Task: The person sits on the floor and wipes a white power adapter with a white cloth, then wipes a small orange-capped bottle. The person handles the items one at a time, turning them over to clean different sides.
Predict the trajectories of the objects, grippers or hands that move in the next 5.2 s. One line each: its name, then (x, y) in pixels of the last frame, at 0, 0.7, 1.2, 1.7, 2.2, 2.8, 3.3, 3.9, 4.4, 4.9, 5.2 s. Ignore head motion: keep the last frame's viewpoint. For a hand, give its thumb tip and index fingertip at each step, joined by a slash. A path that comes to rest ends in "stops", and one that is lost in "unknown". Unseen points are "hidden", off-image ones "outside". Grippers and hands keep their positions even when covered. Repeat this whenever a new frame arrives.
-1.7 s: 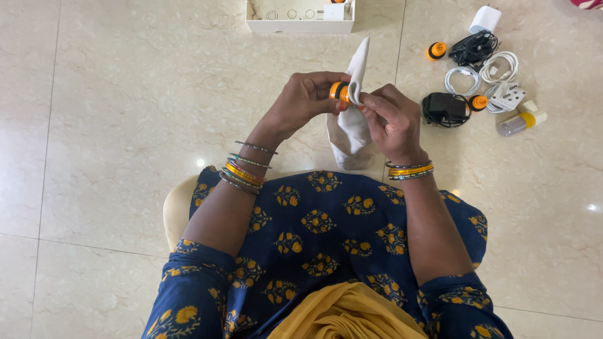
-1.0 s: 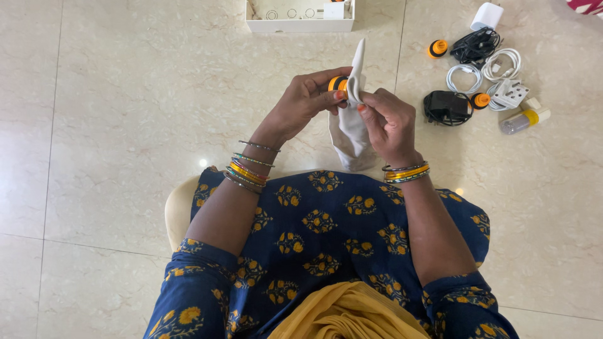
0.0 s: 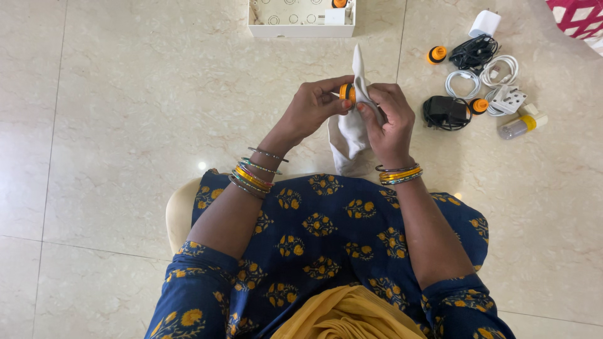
small orange cap with black ring: (348, 93) (356, 92) (356, 100) (358, 94) (358, 95) (357, 92) (356, 99) (357, 98) (363, 98) (362, 105) (359, 96)
left hand: (349, 105)/(353, 78) (356, 99)/(355, 71) (357, 111)/(362, 85) (356, 105)/(358, 79) (357, 108)/(359, 80) (356, 102)/(359, 78) (356, 108)/(360, 84) (358, 111)/(360, 86) (359, 110)/(362, 85) (361, 116)/(369, 93) (356, 111)/(361, 83)
right hand: (360, 101)/(364, 91) (368, 97)/(370, 88) (369, 103)/(372, 95) (371, 99)/(374, 89) (365, 105)/(369, 92) (369, 104)/(372, 93) (364, 108)/(371, 92) (370, 102)/(372, 96) (379, 97)/(382, 90) (382, 97)/(380, 94) (367, 106)/(371, 92)

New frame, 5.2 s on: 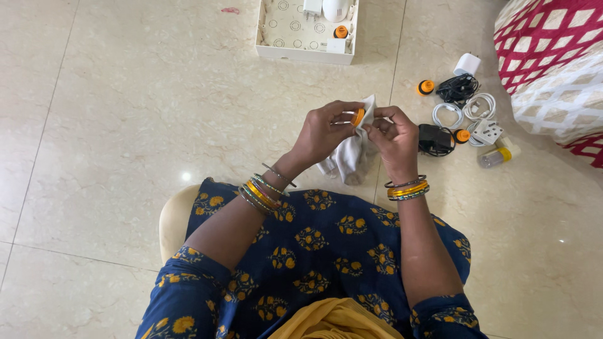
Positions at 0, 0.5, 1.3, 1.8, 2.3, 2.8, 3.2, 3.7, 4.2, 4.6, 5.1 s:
small orange cap with black ring: (359, 118) (357, 116) (364, 116) (364, 125) (368, 126) (368, 130) (366, 122) (366, 118) (359, 115) (362, 120) (358, 112)
white cloth: (352, 148) (350, 149) (372, 133) (358, 142) (361, 149) (362, 154) (363, 152) (360, 154) (355, 157) (355, 155) (348, 153)
left hand: (355, 131)/(361, 105) (356, 126)/(358, 112) (357, 121)/(365, 106) (360, 134)/(364, 112) (361, 127)/(372, 116) (359, 127)/(373, 121) (356, 118)/(372, 112) (355, 117)/(370, 107) (348, 116)/(362, 105) (353, 122)/(364, 107) (356, 126)/(359, 100)
right hand: (365, 127)/(369, 115) (365, 132)/(370, 117) (406, 112)/(410, 108) (371, 127)/(378, 124) (385, 122)/(379, 119) (385, 126)/(374, 122) (382, 122)/(382, 115) (380, 125)/(383, 123) (368, 124)/(373, 127) (374, 118)/(378, 122) (366, 124)/(368, 115)

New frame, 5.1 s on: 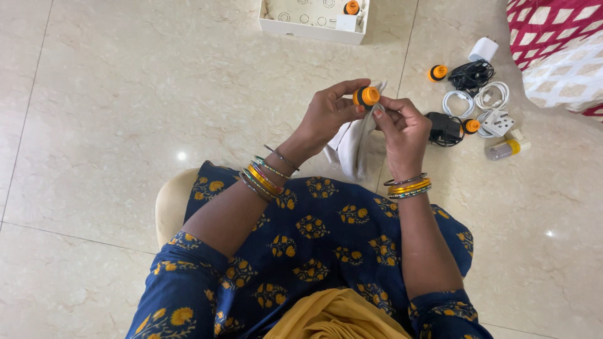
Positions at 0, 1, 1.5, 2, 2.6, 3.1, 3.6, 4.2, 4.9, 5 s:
small orange cap with black ring: (367, 96) (371, 104) (364, 99) (363, 99) (359, 99) (363, 106) (366, 110) (368, 106) (362, 105) (368, 103)
white cloth: (355, 139) (359, 142) (375, 125) (360, 138) (365, 132) (359, 138) stops
right hand: (376, 110)/(378, 101) (381, 108)/(383, 106) (405, 101)/(410, 90) (372, 109)/(376, 104) (376, 112)/(377, 102) (375, 110)/(379, 104) (379, 114)/(384, 109) (382, 110)/(385, 107) (378, 119)/(378, 114) (396, 108)/(395, 110)

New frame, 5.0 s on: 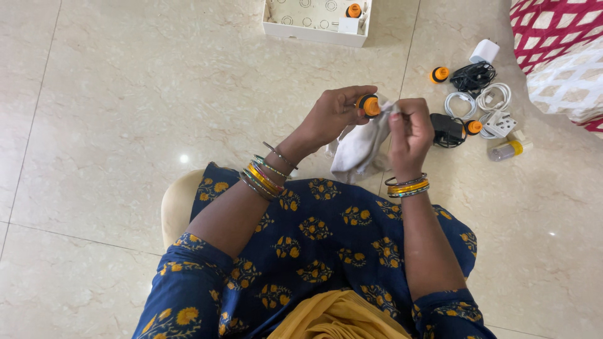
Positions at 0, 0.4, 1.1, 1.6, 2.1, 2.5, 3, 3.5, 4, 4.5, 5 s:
small orange cap with black ring: (368, 105) (372, 99) (357, 91) (357, 106) (362, 111) (365, 110) (366, 111) (373, 112) (369, 109) stops
white cloth: (360, 143) (365, 134) (378, 121) (365, 135) (361, 137) (359, 141) (357, 142) (364, 140) (357, 141) stops
left hand: (364, 113)/(375, 89) (366, 111)/(377, 85) (350, 97)/(356, 84) (355, 116)/(363, 95) (359, 122)/(369, 100) (363, 122)/(370, 97) (364, 123)/(370, 99) (365, 123)/(373, 99) stops
right hand: (396, 111)/(395, 112) (400, 104)/(396, 107) (409, 94)/(408, 95) (374, 115)/(374, 105) (373, 112)/(375, 110) (372, 117)/(376, 111) (371, 121)/(377, 113) (396, 111)/(399, 109) (373, 117)/(383, 107) (387, 112)/(391, 111) (373, 120)/(378, 119)

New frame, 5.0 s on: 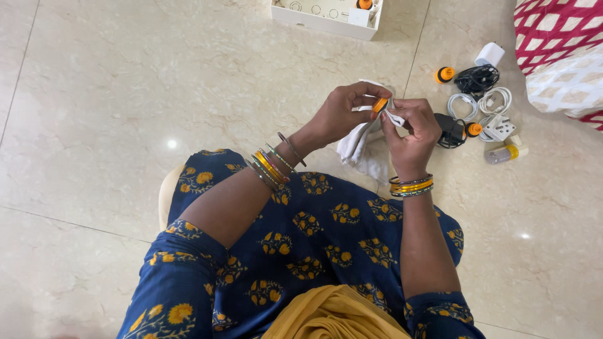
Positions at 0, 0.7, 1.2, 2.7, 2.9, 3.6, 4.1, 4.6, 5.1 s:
white cloth: (367, 138) (364, 137) (369, 134) (372, 142) (371, 139) (374, 137) (373, 137) (395, 119) (371, 138)
left hand: (377, 117)/(387, 95) (371, 109)/(382, 86) (375, 114)/(385, 87) (375, 125)/(390, 108) (380, 119)/(387, 101) (378, 118)/(385, 101) (377, 117)/(383, 98) stops
right hand: (386, 113)/(392, 113) (380, 110)/(389, 108) (390, 111)/(397, 102) (397, 116)/(400, 115) (393, 111)/(399, 110) (392, 118)/(399, 110) (385, 118)/(393, 116) (444, 104)/(448, 102) (389, 114)/(395, 101)

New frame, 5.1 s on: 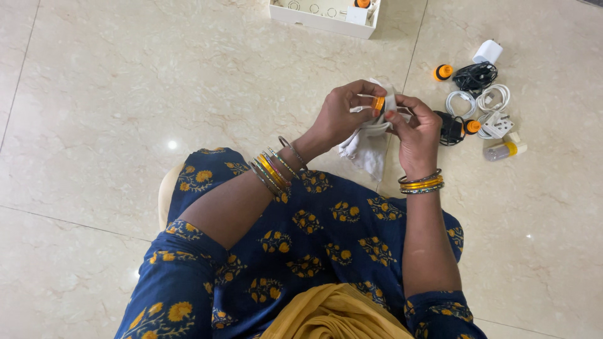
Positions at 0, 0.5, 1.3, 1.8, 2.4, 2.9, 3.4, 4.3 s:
white cloth: (369, 137) (366, 136) (369, 137) (381, 129) (375, 130) (372, 136) (372, 133) (367, 134)
right hand: (387, 114)/(393, 101) (382, 116)/(391, 107) (390, 113)/(398, 100) (410, 105)/(411, 103) (386, 110)/(390, 99) (398, 108)/(400, 105) (398, 105)/(409, 100) (388, 111)/(391, 100)

